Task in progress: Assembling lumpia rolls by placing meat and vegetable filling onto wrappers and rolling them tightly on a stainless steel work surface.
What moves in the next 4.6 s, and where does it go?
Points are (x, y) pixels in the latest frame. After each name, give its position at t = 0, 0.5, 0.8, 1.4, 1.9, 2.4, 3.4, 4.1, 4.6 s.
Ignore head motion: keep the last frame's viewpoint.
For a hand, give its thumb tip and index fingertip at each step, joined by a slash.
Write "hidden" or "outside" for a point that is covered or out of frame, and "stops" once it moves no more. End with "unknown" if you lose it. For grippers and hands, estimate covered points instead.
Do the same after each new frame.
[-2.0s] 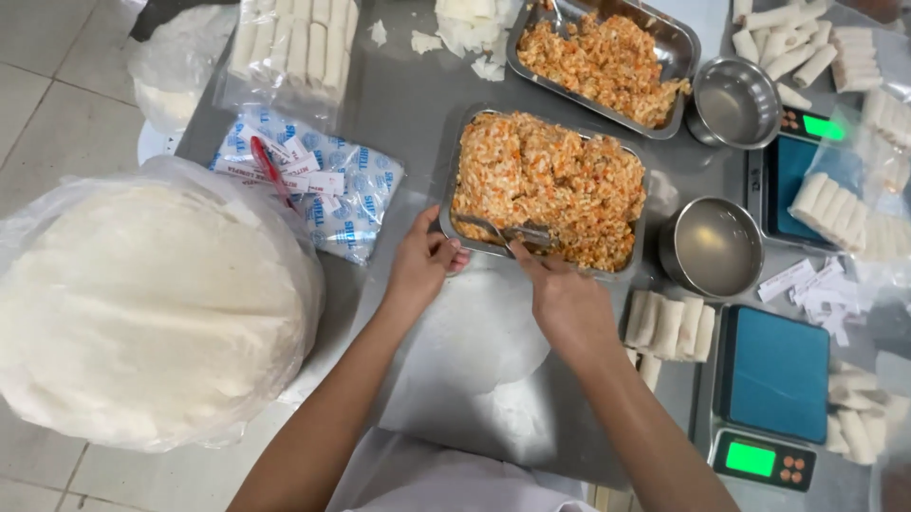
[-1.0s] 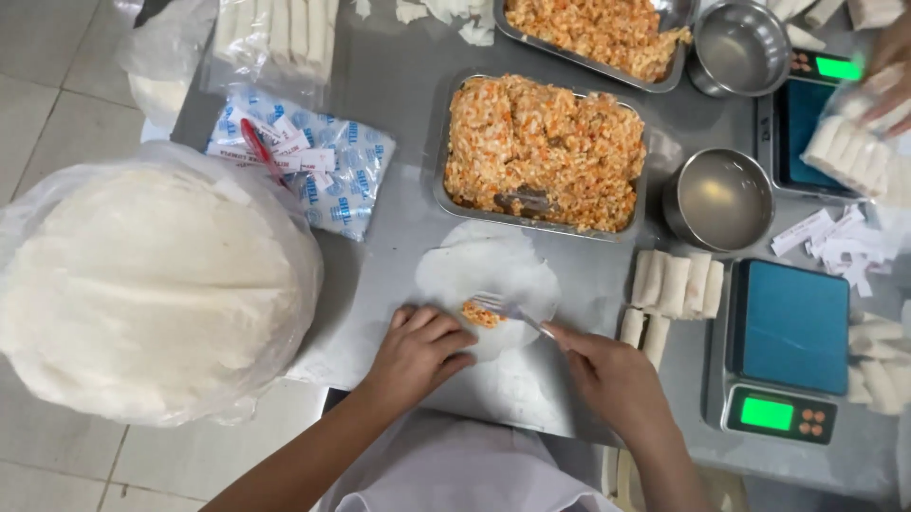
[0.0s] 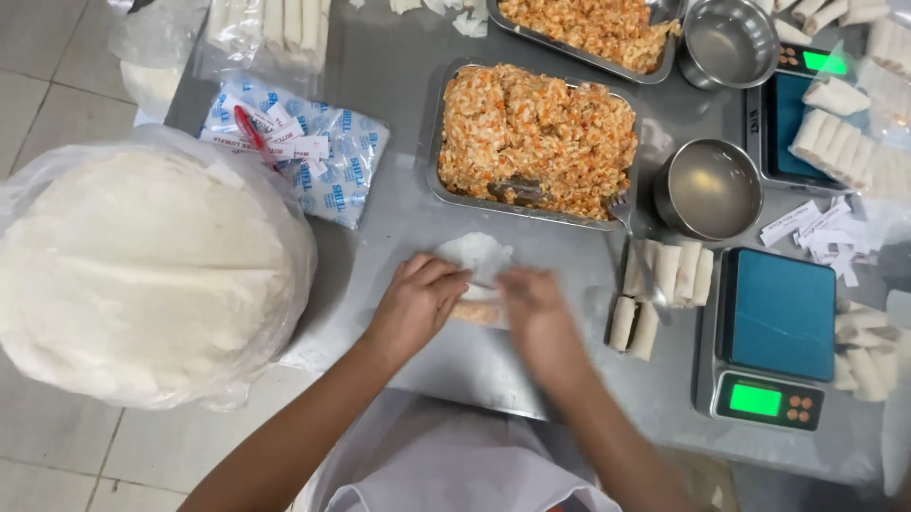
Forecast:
lumpia wrapper: (477, 282) (465, 282) (468, 281) (492, 288) (482, 275) (480, 276) (477, 308) (477, 311) (483, 285)
left hand: (465, 285)/(474, 279) (462, 334)/(462, 321) (429, 309)/(429, 304) (470, 317)/(492, 313) (492, 329)/(505, 300) (473, 316)/(482, 297) (468, 339)/(464, 328) (461, 322)/(464, 309) (465, 288)/(473, 279)
right hand: (509, 297)/(496, 283) (474, 339)/(469, 331) (440, 328)/(431, 322) (534, 336)/(538, 330) (485, 330)/(525, 266) (662, 238)/(690, 226) (481, 339)/(479, 330) (485, 329)/(486, 306) (495, 300)/(487, 282)

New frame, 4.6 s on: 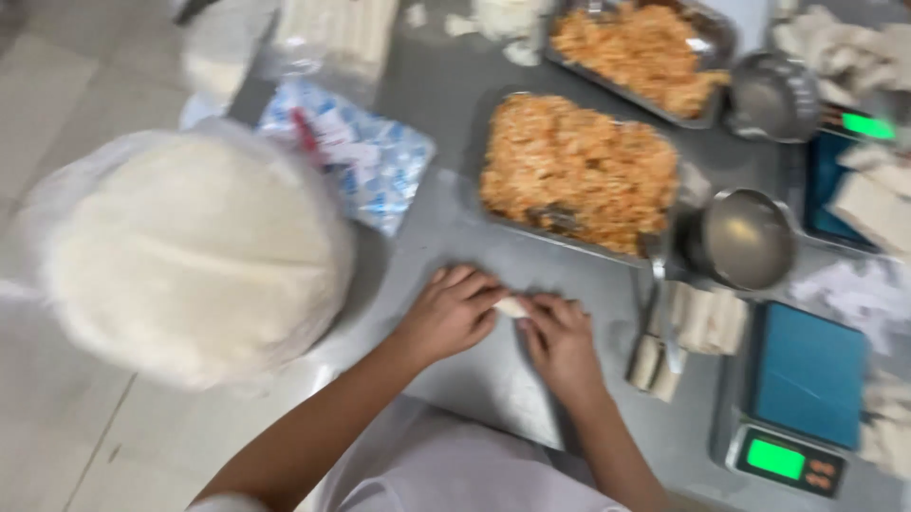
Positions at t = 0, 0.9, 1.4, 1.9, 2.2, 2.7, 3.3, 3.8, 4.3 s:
metal fork: (655, 296) (655, 296) (655, 296) (670, 282) (595, 239) (585, 233) (592, 219) (504, 319) (547, 272)
lumpia wrapper: (510, 306) (686, 378) stops
lumpia wrapper: hidden (308, 266) (498, 301) (556, 308) (500, 289) stops
left hand: (496, 308)/(505, 300) (220, 253)/(234, 243) (459, 352)/(472, 335) (545, 323)/(569, 296) (484, 296)/(497, 265) (480, 342)/(483, 326) (481, 355)/(481, 349) (478, 351)/(471, 352) (477, 353)/(471, 355)
right hand: (523, 323)/(517, 304) (685, 398)/(689, 379) (594, 385)/(591, 358) (683, 321)/(689, 293) (643, 274)/(641, 264) (656, 280)/(618, 234) (666, 258)/(638, 236) (551, 353)/(524, 333) (593, 338)/(575, 294)

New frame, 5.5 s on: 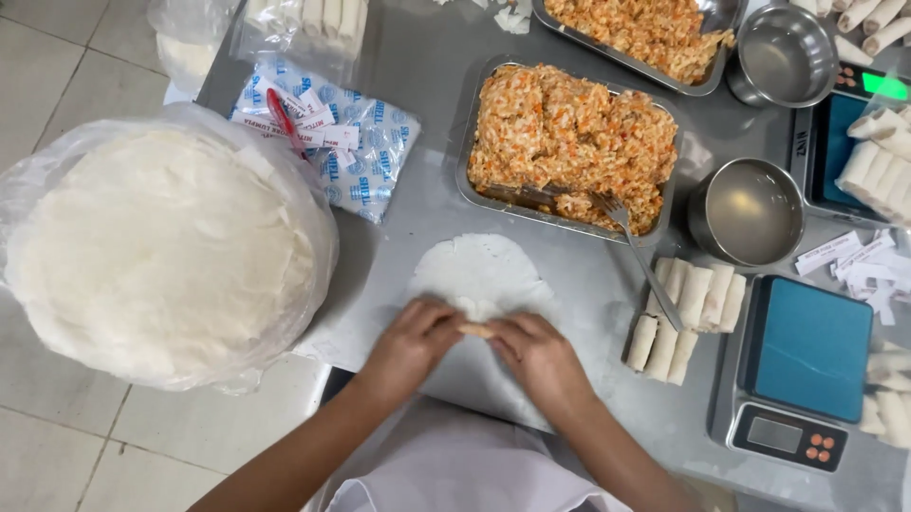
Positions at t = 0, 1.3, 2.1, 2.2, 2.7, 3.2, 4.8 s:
lumpia wrapper: (481, 287) (490, 274) (488, 324) (490, 325) (494, 318) (492, 317) (684, 362)
left hand: (465, 331)/(464, 321) (495, 325)/(503, 312) (477, 377)/(480, 357) (484, 366)/(481, 348) (481, 333)/(475, 324) (479, 322)/(484, 309) unknown
right hand: (490, 340)/(485, 330) (507, 328)/(552, 259) (493, 359)/(485, 286) (498, 338)/(497, 277) (484, 348)/(487, 326) (501, 329)/(501, 308) (636, 399)/(615, 379)

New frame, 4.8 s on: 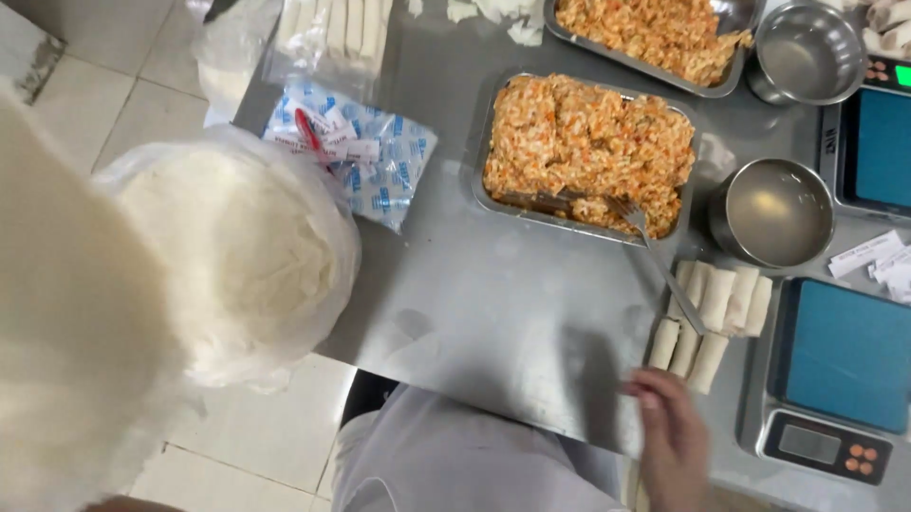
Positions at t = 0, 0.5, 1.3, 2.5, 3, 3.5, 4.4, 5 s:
metal fork: (660, 267) (660, 267) (660, 267) (660, 267) (660, 267) (636, 247) (589, 208) (586, 239)
small stack of round wrappers: hidden (479, 306) (473, 315) (543, 340) (511, 342) (215, 252) stops
lumpia wrapper: hidden hidden (533, 344) (422, 325) (277, 402) (482, 348) (498, 293) (498, 293)
right hand: (654, 398)/(632, 379) (550, 379)/(556, 339) (546, 386)/(553, 345) (600, 309)/(609, 316) (540, 298)/(544, 280) (616, 231)/(612, 198) (641, 247)/(627, 233) (624, 274)/(605, 265)

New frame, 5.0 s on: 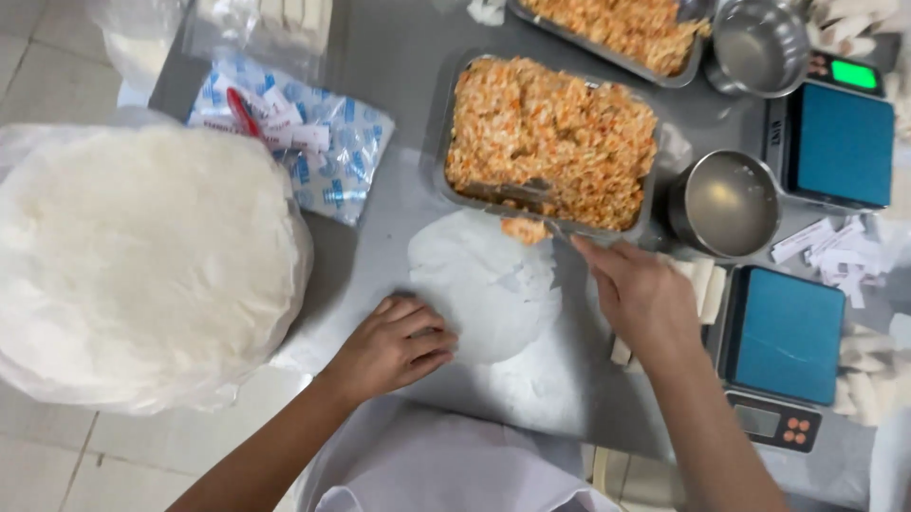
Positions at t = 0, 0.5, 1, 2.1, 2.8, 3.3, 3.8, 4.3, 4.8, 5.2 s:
metal fork: (558, 233) (515, 345) (529, 275) (516, 325) (486, 336) (610, 230) (618, 276) stops
lumpia wrapper: (484, 284) (484, 284) (484, 284) (484, 284) (484, 284) (483, 353) (465, 359) (459, 355) (505, 340) (506, 335)
left hand: (450, 348)/(450, 339) (447, 349)/(448, 342) (450, 368)/(444, 365) (447, 382)/(438, 388) (448, 384)/(441, 386) (462, 332)/(460, 333) (464, 368)/(463, 366) (402, 350)/(415, 337) (477, 358)/(494, 357) (467, 357)/(495, 314)
right hand: (594, 268)/(576, 258) (558, 373)/(533, 352) (593, 319)/(568, 297) (576, 380)/(543, 344) (539, 376)/(505, 347) (598, 261)/(599, 260) (471, 376)/(463, 363) (436, 352)/(425, 344) (525, 371)/(527, 360) (484, 358)/(506, 313)

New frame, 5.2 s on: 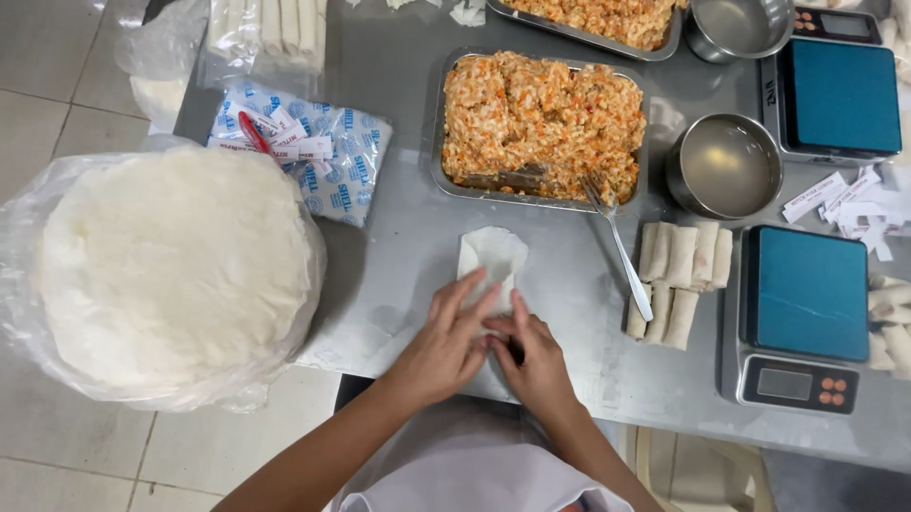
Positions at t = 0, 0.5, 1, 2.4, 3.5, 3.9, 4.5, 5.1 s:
lumpia wrapper: (491, 277) (486, 284) (477, 307) (474, 305) (458, 294) (457, 293) (458, 284) (485, 317)
left hand: (478, 336)/(500, 291) (486, 337)/(496, 324) (468, 351)/(487, 345) (486, 323)/(471, 322) (455, 325)/(456, 312) (444, 305)/(448, 298) (445, 287)/(447, 276) (472, 330)/(480, 300)
right hand: (496, 338)/(512, 291) (557, 252)/(552, 209) (629, 264)/(624, 236) (491, 359)/(477, 348) (465, 334)/(462, 314) (474, 311)/(468, 297) (476, 292)/(470, 279) (497, 315)/(487, 288)

